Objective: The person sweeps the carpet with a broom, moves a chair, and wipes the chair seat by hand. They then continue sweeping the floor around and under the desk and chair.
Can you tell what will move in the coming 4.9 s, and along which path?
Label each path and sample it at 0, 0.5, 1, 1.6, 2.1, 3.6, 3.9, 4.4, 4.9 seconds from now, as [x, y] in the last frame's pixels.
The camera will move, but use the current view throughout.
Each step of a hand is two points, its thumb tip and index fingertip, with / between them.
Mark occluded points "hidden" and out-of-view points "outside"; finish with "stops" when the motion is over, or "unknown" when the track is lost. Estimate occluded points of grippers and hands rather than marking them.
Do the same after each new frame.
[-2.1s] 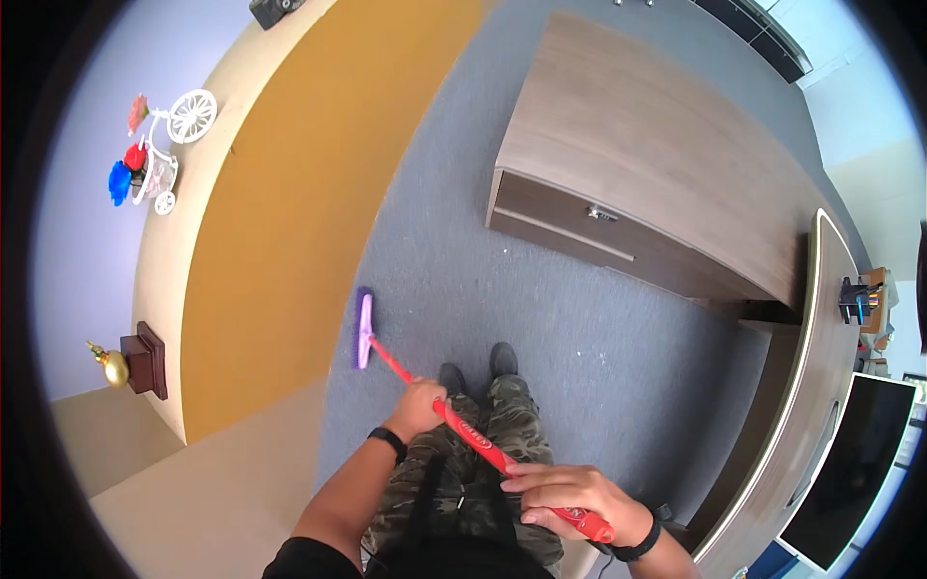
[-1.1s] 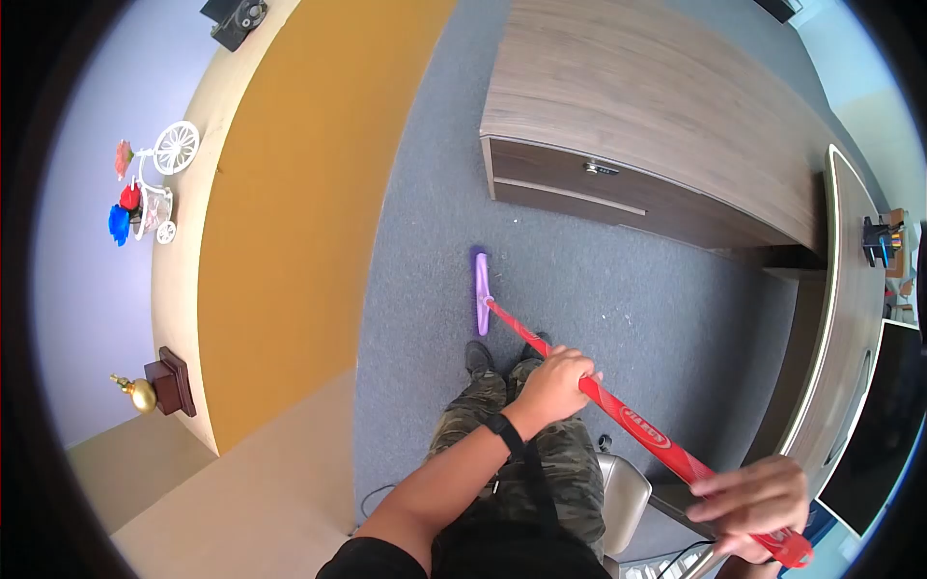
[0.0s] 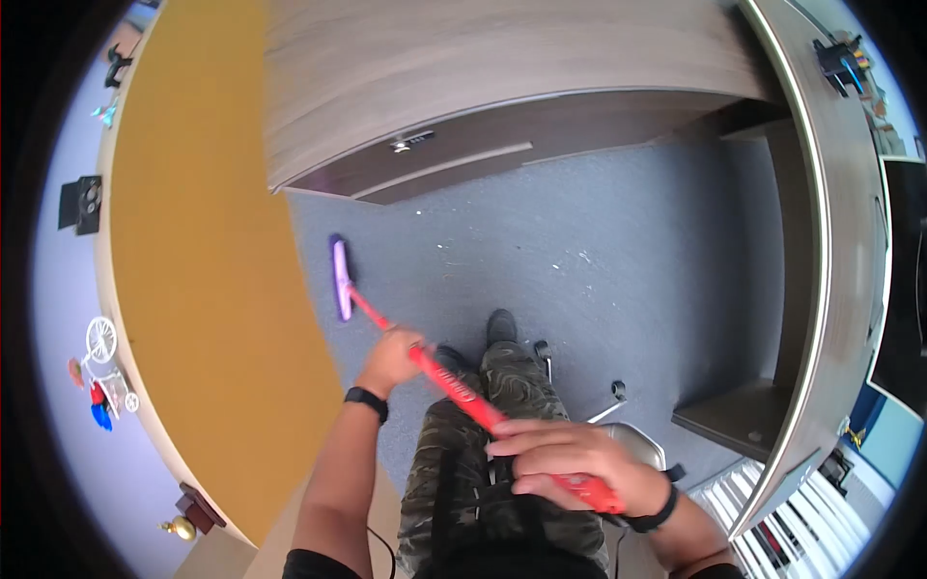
purple broom with red handle: [420, 358] [537, 394] [552, 320] [369, 367] [193, 386] [90, 438] [95, 442] hidden [90, 456]
left hand: [431, 354]/[412, 356] [552, 390]/[524, 396] [574, 337]/[567, 332] [453, 384]/[433, 388] [293, 395]/[281, 385] [83, 436]/[95, 438] [89, 443]/[103, 444] unknown
right hand: [520, 491]/[514, 477] [754, 537]/[758, 518] [756, 477]/[757, 462] outside/[607, 541] outside/[172, 539] [485, 411]/[488, 405] [364, 398]/[373, 384] [126, 435]/[119, 394] [140, 417]/[127, 381]

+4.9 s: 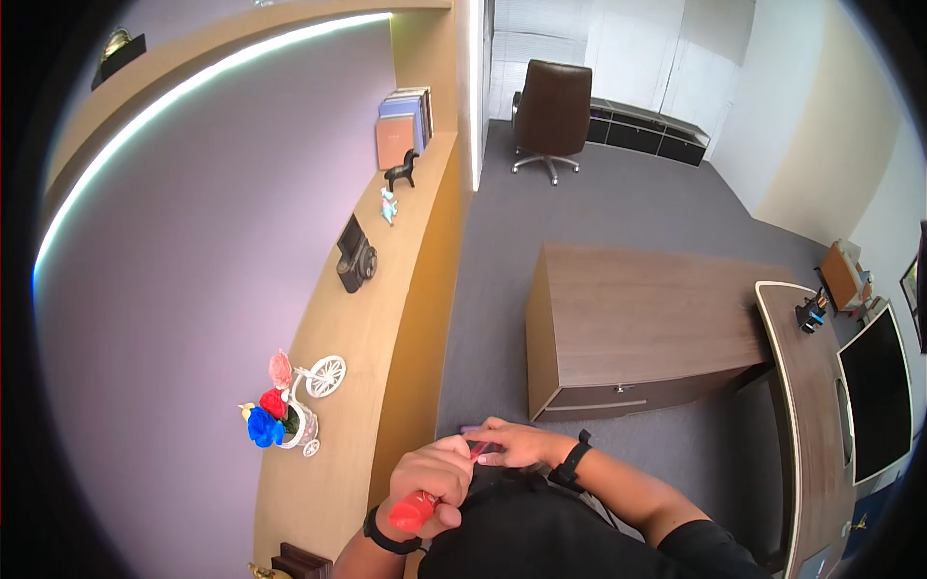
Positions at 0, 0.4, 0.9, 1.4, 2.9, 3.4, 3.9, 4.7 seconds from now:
purple broom with red handle: [468, 459] [495, 386] [514, 265] [506, 292] [517, 358] [503, 346] [531, 418] [534, 438]
left hand: [466, 524]/[439, 506] [518, 439]/[478, 420] [537, 296]/[519, 285] [454, 291]/[445, 267] [408, 294]/[393, 271] [400, 331]/[399, 302] stops
right hand: [480, 465]/[461, 437] [478, 403]/[493, 399] [501, 289]/[500, 286] [499, 299]/[502, 287] [574, 429]/[576, 407] [519, 412]/[527, 398] [607, 513]/[607, 491] [619, 532]/[616, 508]

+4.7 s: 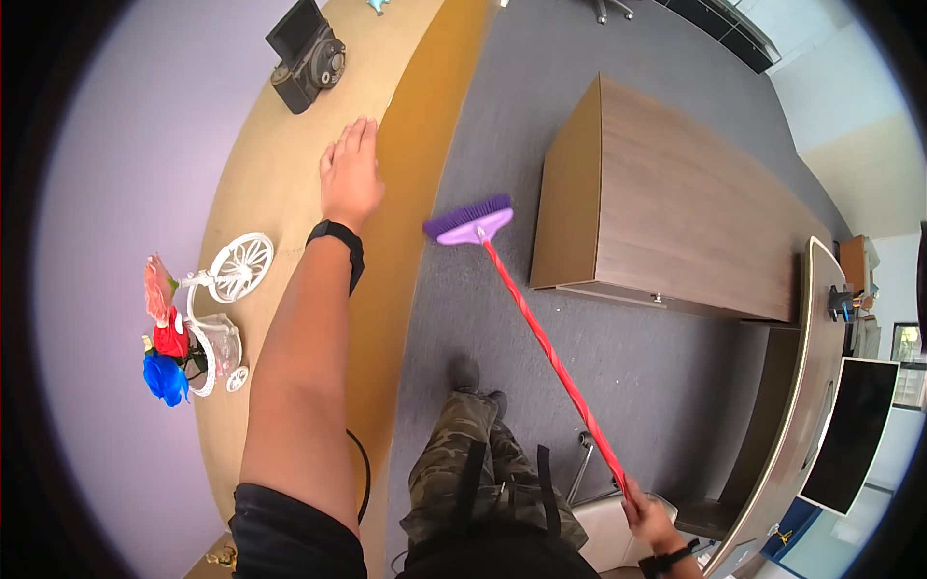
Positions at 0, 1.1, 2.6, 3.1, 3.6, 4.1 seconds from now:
purple broom with red handle: [547, 347] [548, 335] [581, 385] [602, 408] [568, 373] [581, 393]
right hand: [623, 505]/[630, 475] [641, 442]/[637, 419] [636, 431]/[620, 405] [681, 465]/[664, 442] [601, 391]/[581, 373] [588, 400]/[574, 387]

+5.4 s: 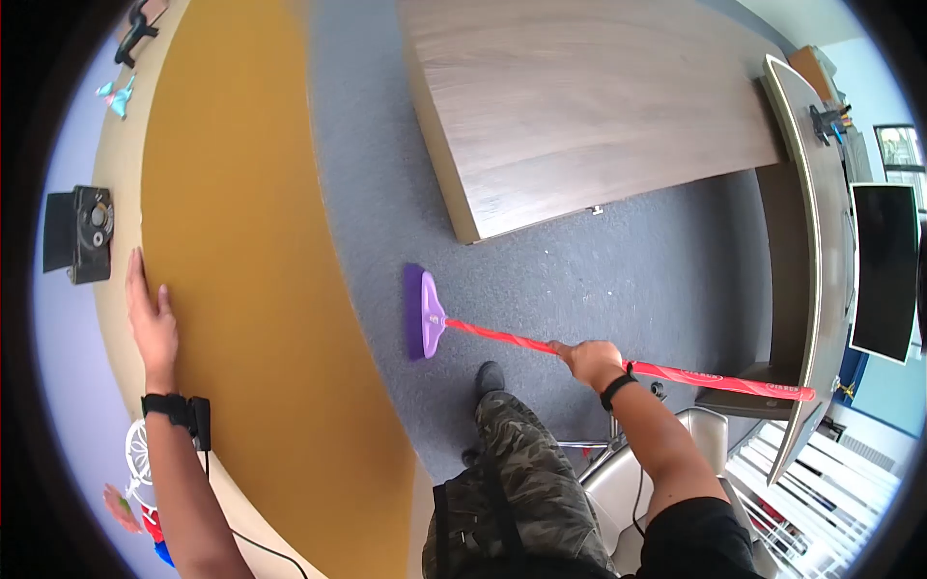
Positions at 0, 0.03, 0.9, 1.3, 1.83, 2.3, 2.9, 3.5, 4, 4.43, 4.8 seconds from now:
purple broom with red handle: [572, 352] [573, 350] [613, 380] [665, 396] [633, 399] [554, 374] [566, 415] [613, 405] [594, 393] [545, 398] [635, 418]
right hand: [579, 358]/[559, 343] [585, 358]/[566, 343] [609, 384]/[596, 369] [678, 411]/[666, 392] [627, 400]/[619, 386] [549, 378]/[533, 362] [568, 423]/[547, 400] [611, 411]/[593, 389] [575, 392]/[568, 378] [538, 402]/[526, 388] [631, 423]/[625, 407]

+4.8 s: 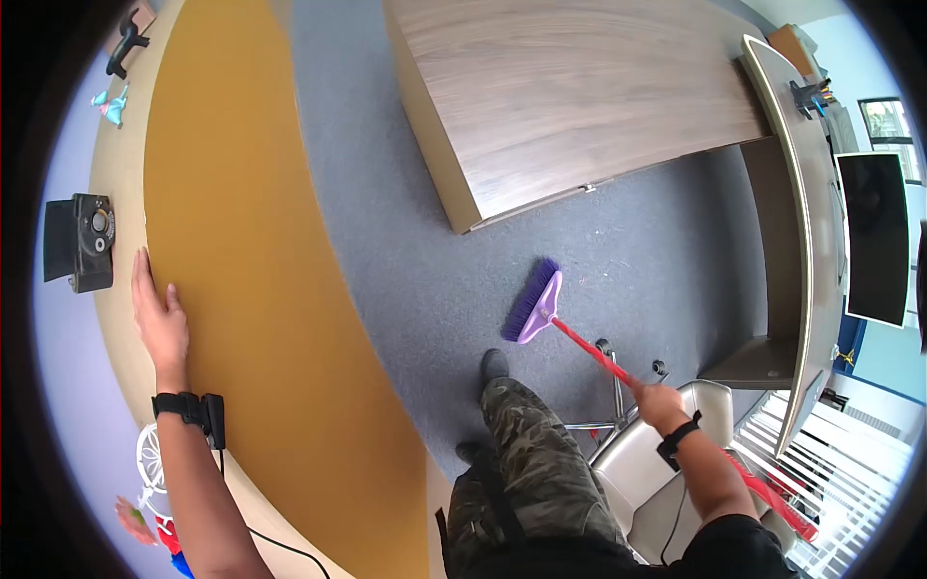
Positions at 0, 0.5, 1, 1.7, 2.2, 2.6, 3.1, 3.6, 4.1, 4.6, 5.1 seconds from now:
purple broom with red handle: [642, 389] [615, 366] [667, 434] [642, 436] [670, 396] [673, 359] [637, 369] [625, 391] [642, 392] [627, 392] [642, 386]
left hand: [161, 287]/[139, 249] [158, 285]/[140, 248] [155, 282]/[137, 248] [150, 276]/[134, 238] [517, 149]/[549, 88] [658, 158]/[677, 131] stops
right hand: [638, 394]/[630, 380] [605, 367]/[599, 351] [666, 443]/[667, 428] [642, 436]/[638, 430] [672, 405]/[669, 397] [658, 378]/[673, 372] [615, 437]/[618, 432] [599, 426]/[607, 423] [614, 439]/[619, 434] [588, 481]/[604, 469] [617, 466]/[605, 453]

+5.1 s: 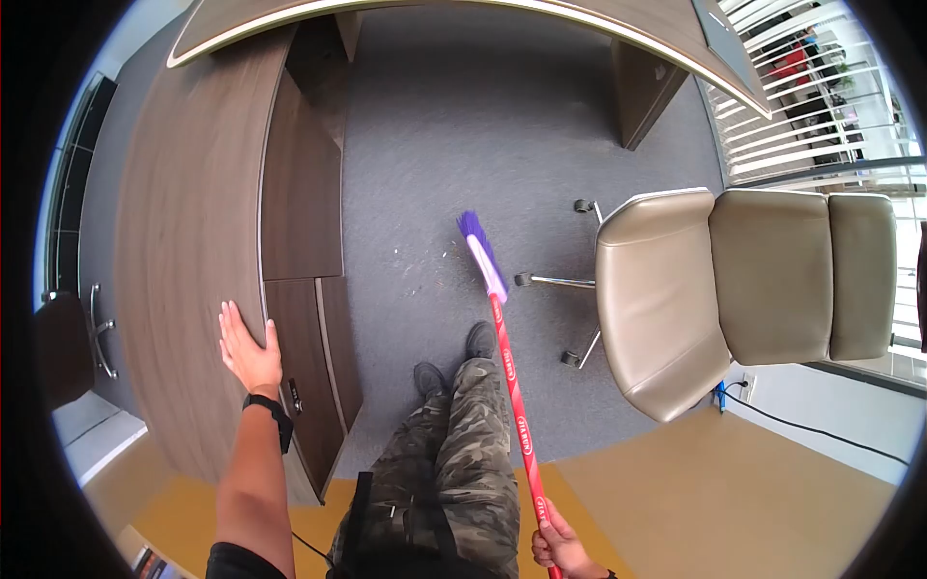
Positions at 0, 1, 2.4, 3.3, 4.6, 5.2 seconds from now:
purple broom with red handle: [519, 405] [463, 345] [485, 327] [510, 340] [490, 405] [506, 391]
right hand: [543, 522]/[539, 503] [526, 450]/[527, 427] [551, 417]/[549, 395] [592, 454]/[590, 425] [554, 526]/[550, 503] [583, 486]/[582, 462]

